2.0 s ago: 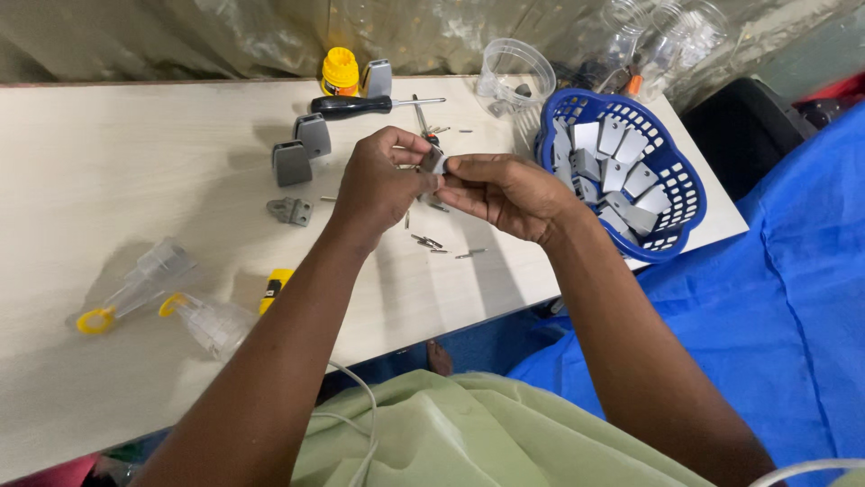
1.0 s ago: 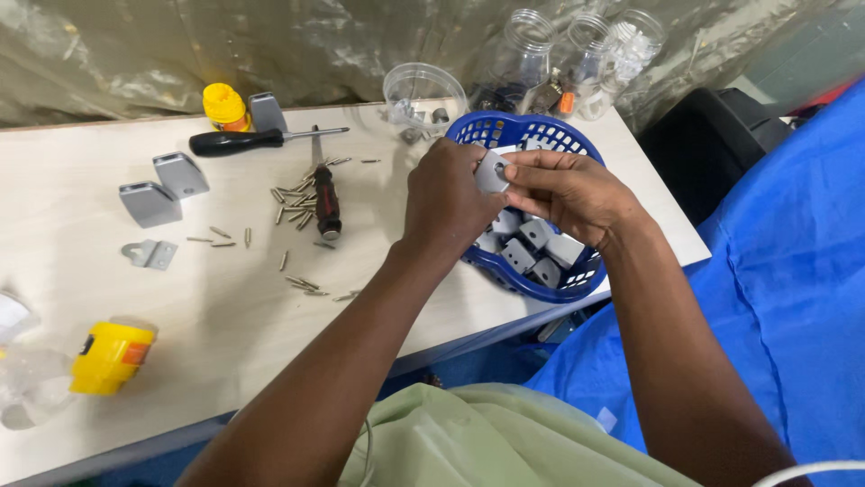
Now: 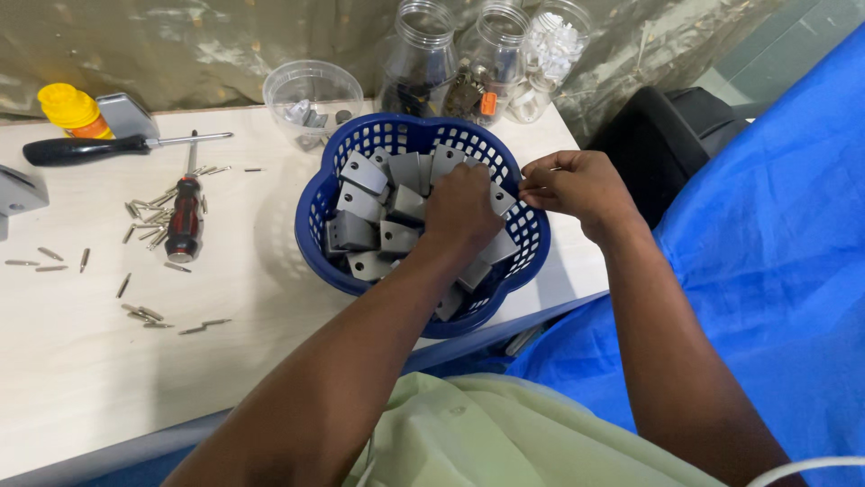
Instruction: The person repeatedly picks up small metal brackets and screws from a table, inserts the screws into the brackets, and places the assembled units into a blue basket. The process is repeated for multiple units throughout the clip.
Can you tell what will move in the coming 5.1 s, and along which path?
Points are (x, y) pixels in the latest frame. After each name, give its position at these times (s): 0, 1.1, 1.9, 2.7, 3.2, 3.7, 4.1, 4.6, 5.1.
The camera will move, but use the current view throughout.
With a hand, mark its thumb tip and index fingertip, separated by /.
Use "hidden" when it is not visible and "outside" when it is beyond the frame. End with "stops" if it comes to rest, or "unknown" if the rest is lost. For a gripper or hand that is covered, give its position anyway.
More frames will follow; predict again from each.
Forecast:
grey metal clamp bracket: (497, 200) (449, 167) hidden hidden hidden hidden hidden hidden hidden
grey metal clamp bracket: (16, 192) (16, 192) (16, 192) outside outside (110, 175) (259, 125) (409, 168) (478, 218)
left hand: (497, 214)/(484, 185) (447, 188)/(435, 164) (28, 241)/outside outside outside (88, 184)/(91, 171) (236, 141)/(254, 154) (400, 169)/(402, 165) (462, 215)/(461, 215)
right hand: (533, 175)/(528, 177) (467, 164)/(464, 167) (58, 230)/(67, 222) (3, 235)/(20, 224) (4, 233)/(15, 221) (115, 188)/(112, 165) (255, 138)/(256, 122) (428, 156)/(430, 162) (503, 212)/(503, 221)

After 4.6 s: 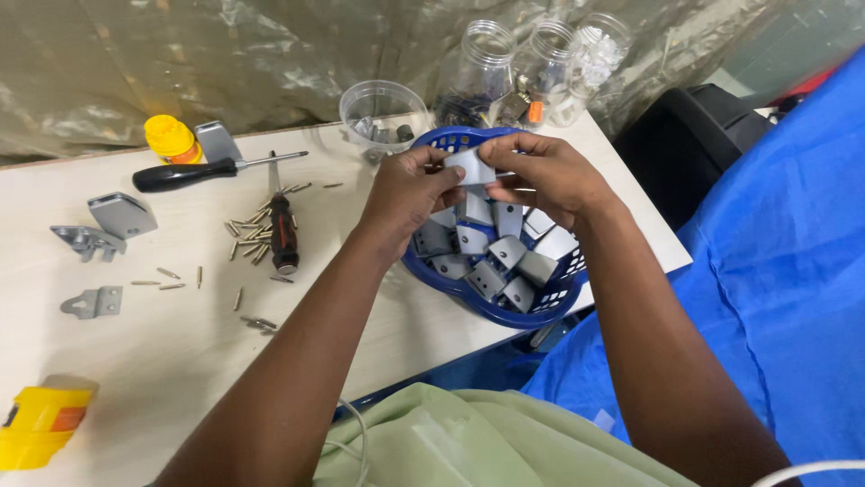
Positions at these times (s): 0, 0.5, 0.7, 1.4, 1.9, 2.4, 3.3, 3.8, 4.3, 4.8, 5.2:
grey metal clamp bracket: (469, 168) (526, 212) (533, 220) (537, 245) (540, 259) (541, 262) (526, 264) stops
grey metal clamp bracket: (89, 242) (89, 242) (89, 242) (89, 242) (89, 242) (89, 242) (72, 242) (62, 242) (200, 226) (322, 195) (436, 175)
left hand: (463, 168)/(461, 165) (514, 209)/(511, 209) (517, 214)/(517, 210) (525, 200)/(510, 206) (522, 195)/(511, 201) (515, 194)/(505, 199) (125, 234)/(95, 235) (66, 253)/(26, 247) (162, 258)/(155, 214) (298, 203)/(297, 181) (427, 176)/(425, 166)
right hand: (488, 155)/(487, 161) (551, 204)/(548, 214) (549, 216)/(543, 220) (546, 261)/(555, 238) (544, 269)/(557, 248) (540, 269)/(553, 245) (239, 226)/(254, 222) (133, 266)/(150, 259) (192, 247)/(178, 207) (313, 233)/(333, 200) (444, 208)/(452, 191)

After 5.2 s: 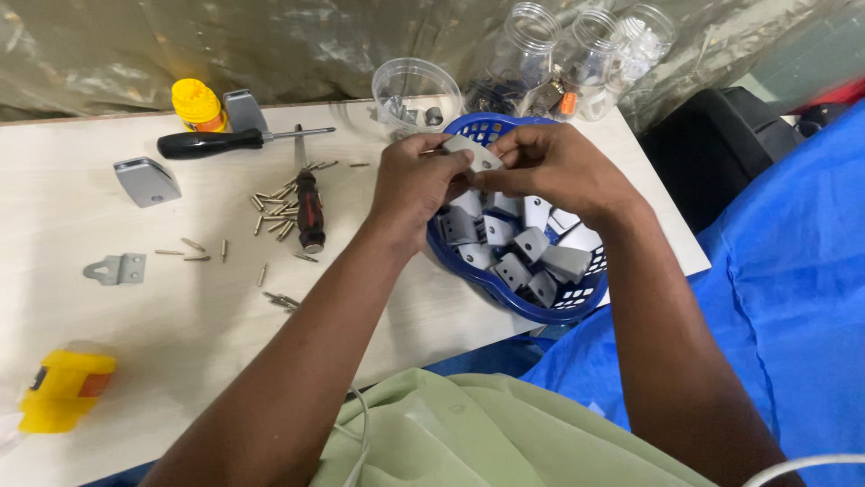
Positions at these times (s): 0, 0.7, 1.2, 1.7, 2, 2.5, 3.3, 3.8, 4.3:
grey metal clamp bracket: (473, 156) (561, 256) (558, 269) (541, 278) (536, 278) (533, 277) (505, 287) stops
left hand: (469, 155)/(463, 145) (554, 240)/(536, 221) (535, 223)/(537, 223) (521, 203)/(512, 201) (505, 199)/(496, 197) (490, 195)/(485, 194) (365, 174)/(367, 172) (131, 184)/(48, 186) (153, 186)/(85, 176)
right hand: (485, 188)/(492, 173) (568, 249)/(567, 252) (547, 251)/(557, 266) (538, 253)/(565, 285) (533, 258)/(562, 279) (548, 280)/(559, 284) (427, 187)/(441, 191) (165, 226)/(181, 221) (199, 213)/(207, 213)

